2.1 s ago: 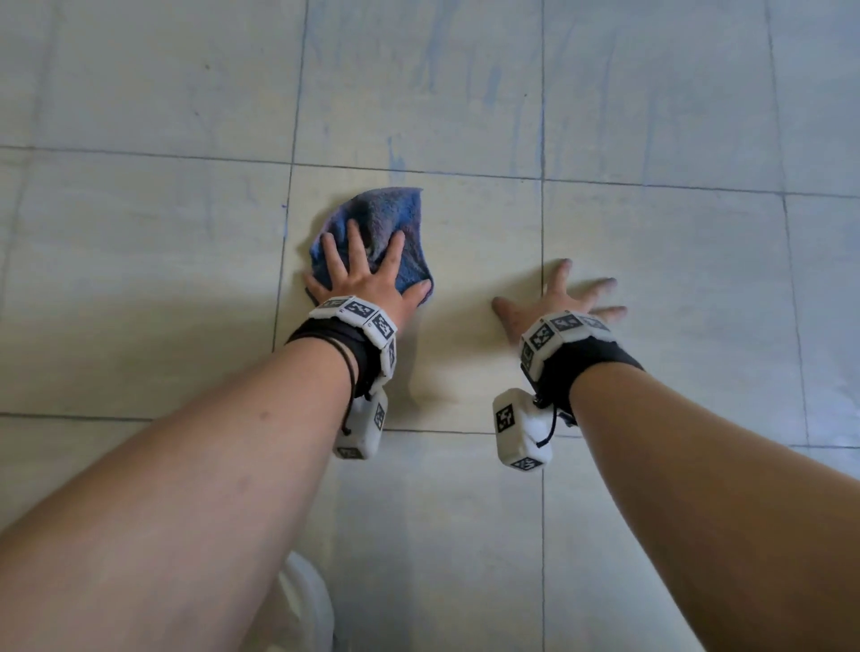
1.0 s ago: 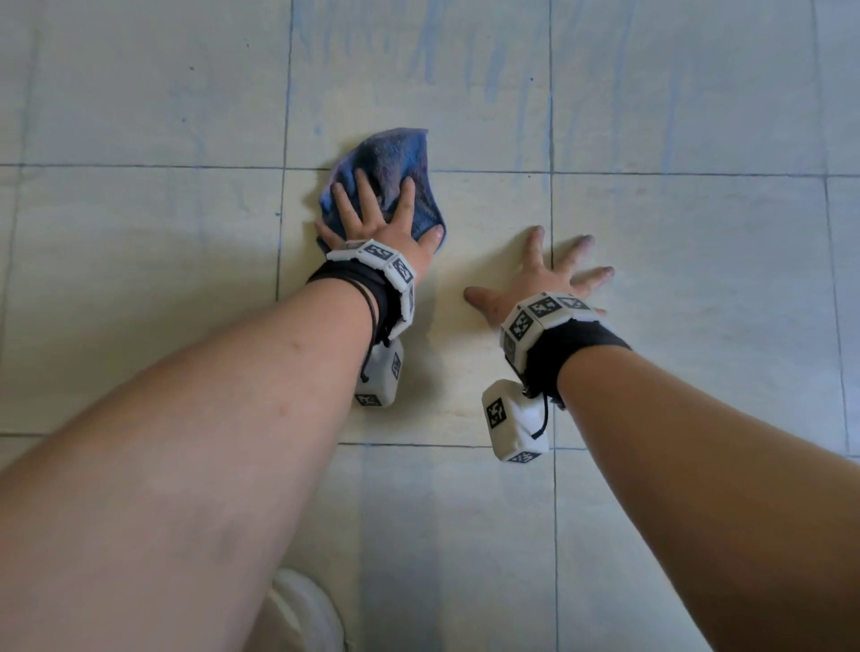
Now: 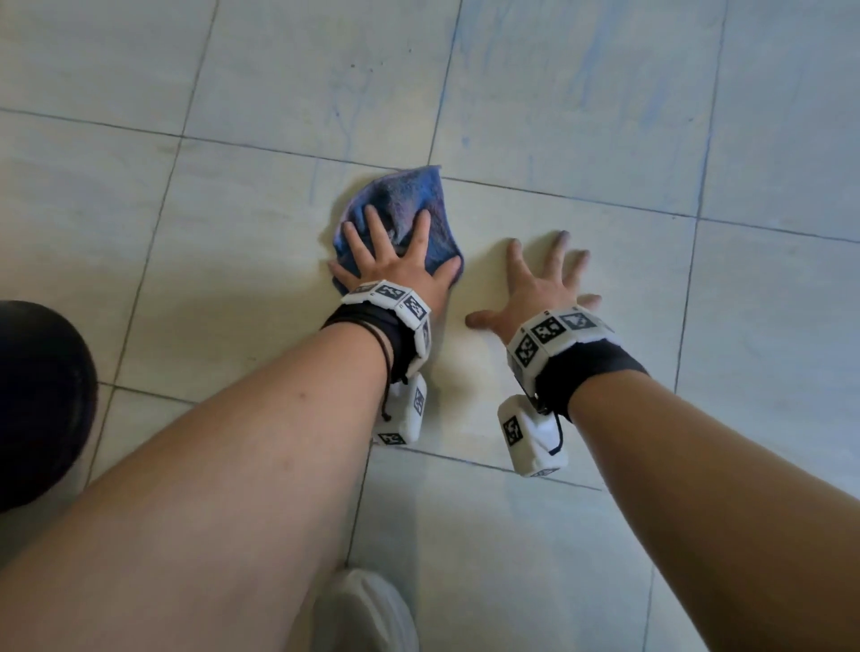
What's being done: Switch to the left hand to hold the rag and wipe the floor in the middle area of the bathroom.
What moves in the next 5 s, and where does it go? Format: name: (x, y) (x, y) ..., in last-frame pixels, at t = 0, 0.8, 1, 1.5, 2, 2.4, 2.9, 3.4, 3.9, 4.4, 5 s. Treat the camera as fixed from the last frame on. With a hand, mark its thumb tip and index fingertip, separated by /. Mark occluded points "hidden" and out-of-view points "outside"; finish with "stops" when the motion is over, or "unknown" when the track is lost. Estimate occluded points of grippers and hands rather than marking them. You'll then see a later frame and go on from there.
blue-purple rag: (399, 222) (394, 192) (391, 190) (373, 195) (288, 221) (328, 146) (302, 150) (289, 139) (305, 106) (403, 72) (288, 140)
left hand: (458, 257)/(421, 210) (451, 229)/(415, 184) (451, 227)/(414, 179) (431, 228)/(397, 184) (354, 241)/(308, 208) (394, 167)/(351, 136) (366, 172)/(324, 142) (353, 159)/(307, 132) (371, 132)/(324, 99) (438, 121)/(424, 72) (348, 167)/(307, 135)
right hand: (464, 322)/(511, 239) (458, 316)/(503, 227) (451, 303)/(467, 222) (414, 285)/(432, 201) (410, 277)/(432, 189) (411, 279)/(433, 193) (411, 279)/(433, 193) (410, 280)/(432, 194) (405, 280)/(426, 181) stops

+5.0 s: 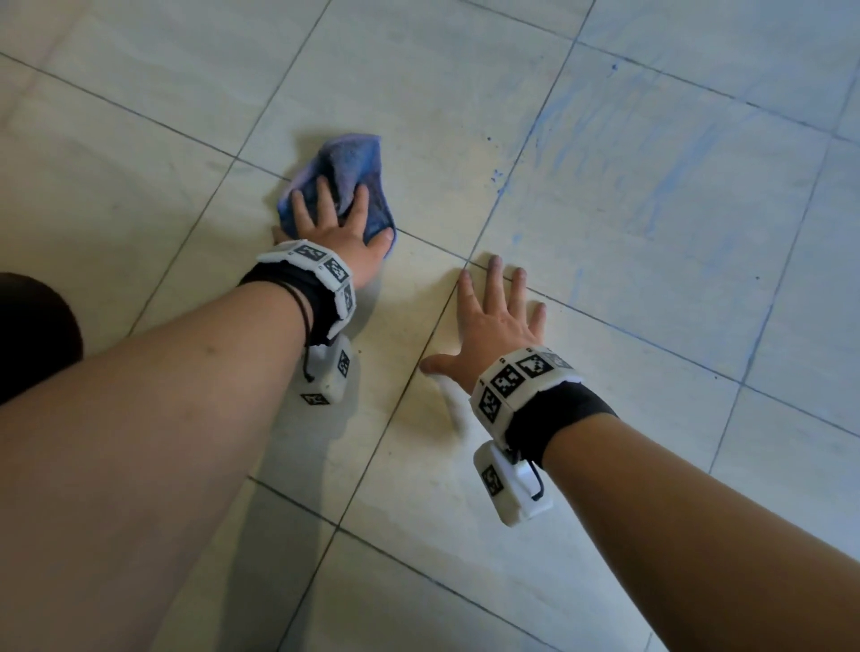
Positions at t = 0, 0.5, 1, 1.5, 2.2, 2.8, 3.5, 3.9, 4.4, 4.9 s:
blue-purple rag: (339, 188) (388, 225) (481, 207) (391, 195) (532, 259) (495, 261) (505, 245) (505, 246) (475, 242) (394, 216)
left hand: (391, 229)/(360, 186) (431, 268)/(411, 220) (534, 261)/(513, 207) (433, 239)/(407, 194) (568, 312)/(562, 257) (413, 282)/(374, 233) (425, 268)/(355, 207) (428, 265)/(356, 203) (385, 264)/(348, 204) (354, 261)/(295, 202)
right hand: (418, 362)/(467, 265) (436, 368)/(477, 284) (483, 398)/(519, 322) (494, 407)/(534, 329) (506, 410)/(558, 339) (482, 312)/(503, 242) (473, 318)/(459, 250) (469, 313)/(459, 251) (453, 309)/(444, 256) (369, 279)/(352, 233)

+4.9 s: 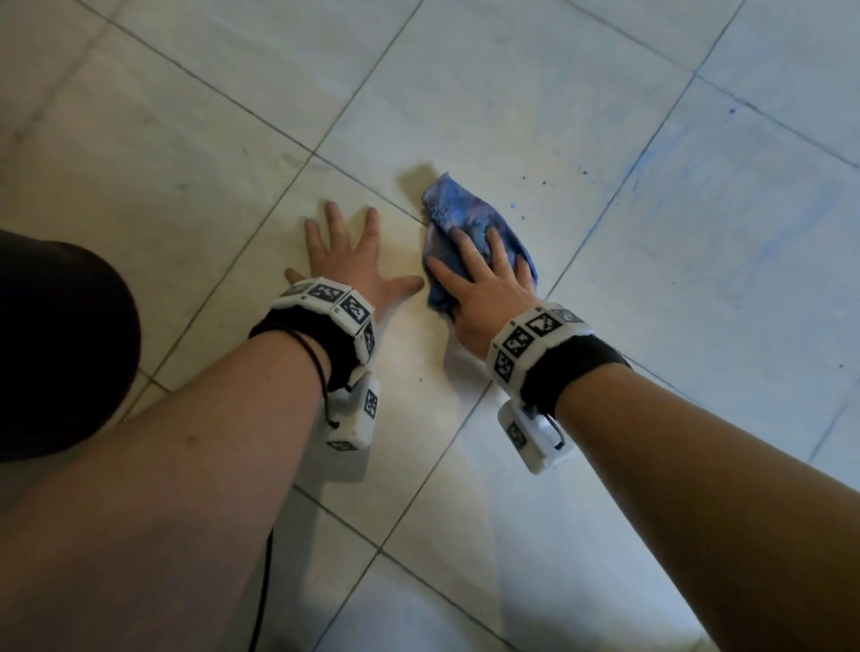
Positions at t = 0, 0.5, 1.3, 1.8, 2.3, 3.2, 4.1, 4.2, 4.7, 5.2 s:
blue-purple rag: (473, 242) (483, 181) (509, 189) (601, 163) (560, 203) (645, 115) (615, 218) (604, 258) (563, 260) (644, 255)
left hand: (422, 281)/(368, 208) (420, 279)/(371, 208) (456, 247)/(390, 177) (457, 240)/(390, 174) (461, 238)/(403, 156) (525, 199)/(473, 128) (510, 214)/(472, 155) (509, 217)/(474, 158) (485, 241)/(467, 177) (459, 244)/(444, 194)
right hand: (437, 304)/(425, 252) (456, 249)/(441, 188) (468, 250)/(461, 191) (550, 206)/(561, 154) (520, 253)/(518, 201) (590, 158)/(605, 104) (555, 260)/(575, 208) (548, 304)/(562, 252) (501, 310)/(518, 254) (589, 299)/(606, 246)

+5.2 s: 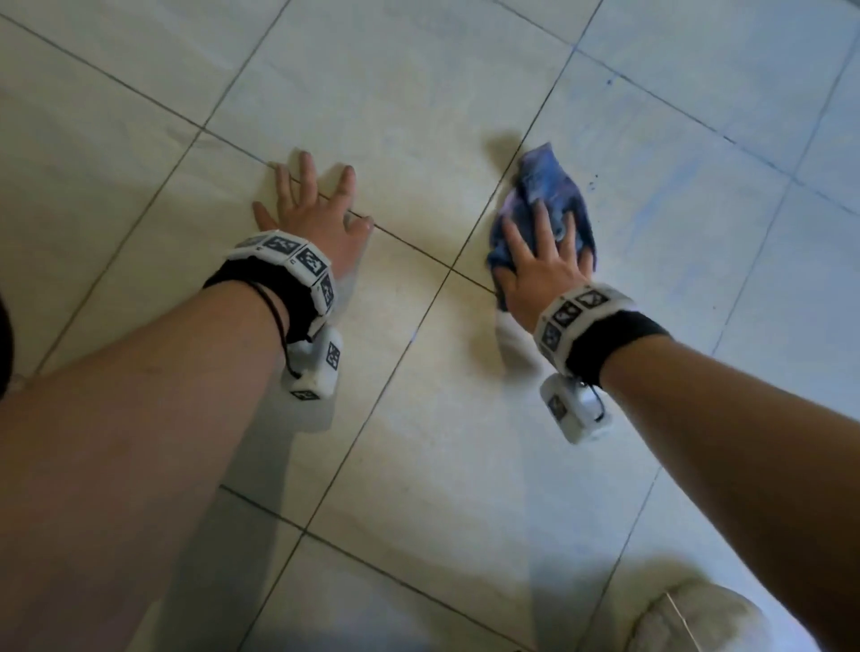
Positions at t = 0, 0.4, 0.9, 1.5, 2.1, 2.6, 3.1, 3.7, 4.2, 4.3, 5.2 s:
blue-purple rag: (542, 219) (503, 201) (556, 178) (597, 94) (597, 102) (593, 103) (570, 73) (603, 56) (615, 41) (632, 29) (625, 45)
left hand: (366, 218)/(348, 169) (413, 207)/(412, 163) (470, 176)/(457, 130) (519, 123)/(468, 43) (520, 123)/(477, 35) (520, 105)/(496, 6) stops
right hand: (496, 264)/(509, 213) (459, 245)/(466, 195) (505, 223)/(513, 176) (544, 133)/(558, 87) (545, 137)/(555, 102) (534, 133)/(544, 112) (518, 101)/(536, 55) (544, 83)/(567, 43) (555, 64)/(577, 29) (574, 53)/(597, 19) (566, 65)/(589, 32)

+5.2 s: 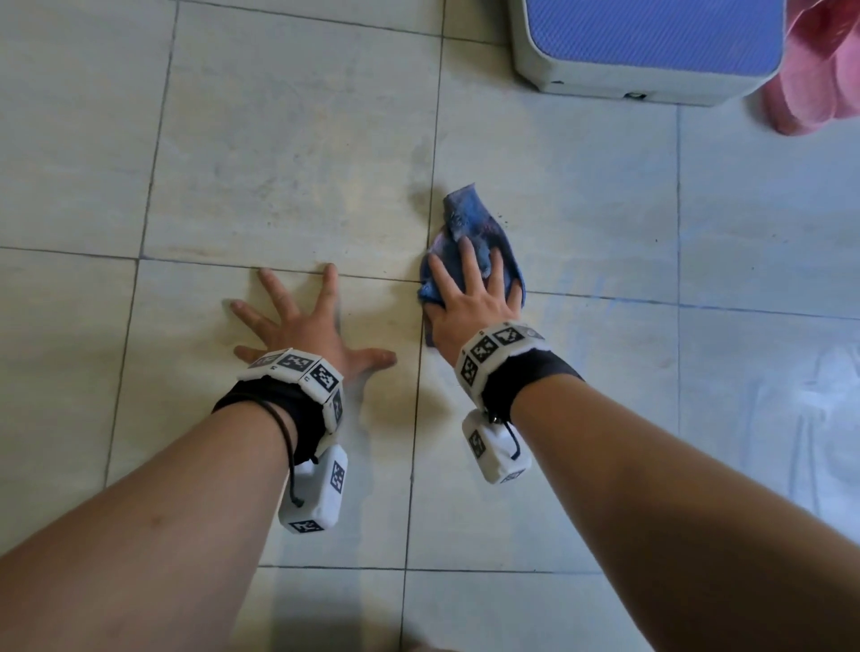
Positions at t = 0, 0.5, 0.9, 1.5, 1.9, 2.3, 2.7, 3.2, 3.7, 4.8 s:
blue-purple rag: (470, 255) (467, 273) (529, 241) (531, 226) (471, 295) (484, 319) (481, 317) (481, 320) (498, 337) (512, 353)
left hand: (401, 358)/(332, 263) (400, 357)/(332, 263) (399, 358)/(333, 263) (399, 359)/(334, 263) (398, 357)/(330, 262) (393, 356)/(328, 261) (390, 355)/(325, 260) (432, 392)/(375, 348) (437, 396)/(373, 344) (452, 387)/(380, 334)
right hand: (424, 298)/(431, 249) (411, 316)/(425, 267) (471, 271)/(492, 225) (483, 249)/(501, 209) (424, 344)/(434, 291) (436, 364)/(444, 314) (434, 365)/(440, 313) (439, 379)/(439, 324) (463, 396)/(456, 342) (481, 407)/(475, 352)

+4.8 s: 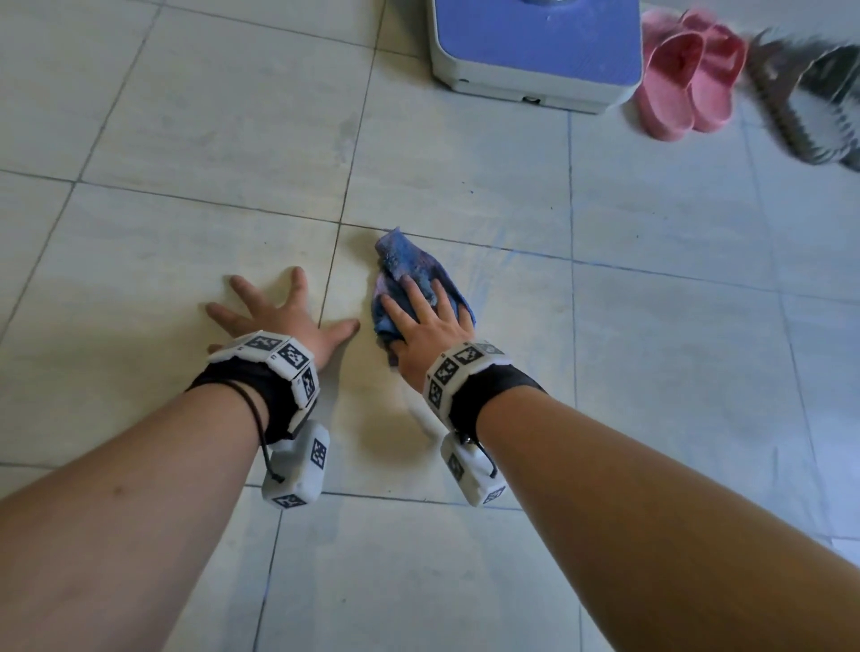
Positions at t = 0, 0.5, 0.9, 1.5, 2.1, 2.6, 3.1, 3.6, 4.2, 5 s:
blue-purple rag: (417, 289) (436, 310) (438, 324) (442, 337) (470, 338) (466, 350) (480, 362) (431, 347) (448, 254) (508, 220)
left hand: (359, 321)/(296, 269) (357, 322)/(295, 272) (355, 325)/(304, 279) (350, 345)/(306, 291) (325, 358)/(294, 308) (303, 373)/(274, 323) (332, 372)/(296, 314) (348, 333)/(317, 289) (399, 289)/(352, 228) (408, 290)/(350, 212)
right hand: (386, 339)/(384, 289) (404, 364)/(403, 309) (398, 377)/(399, 320) (417, 387)/(409, 333) (438, 382)/(439, 333) (436, 398)/(432, 346) (451, 410)/(446, 356) (405, 395)/(395, 344) (415, 292)/(414, 250) (465, 251)/(478, 213)

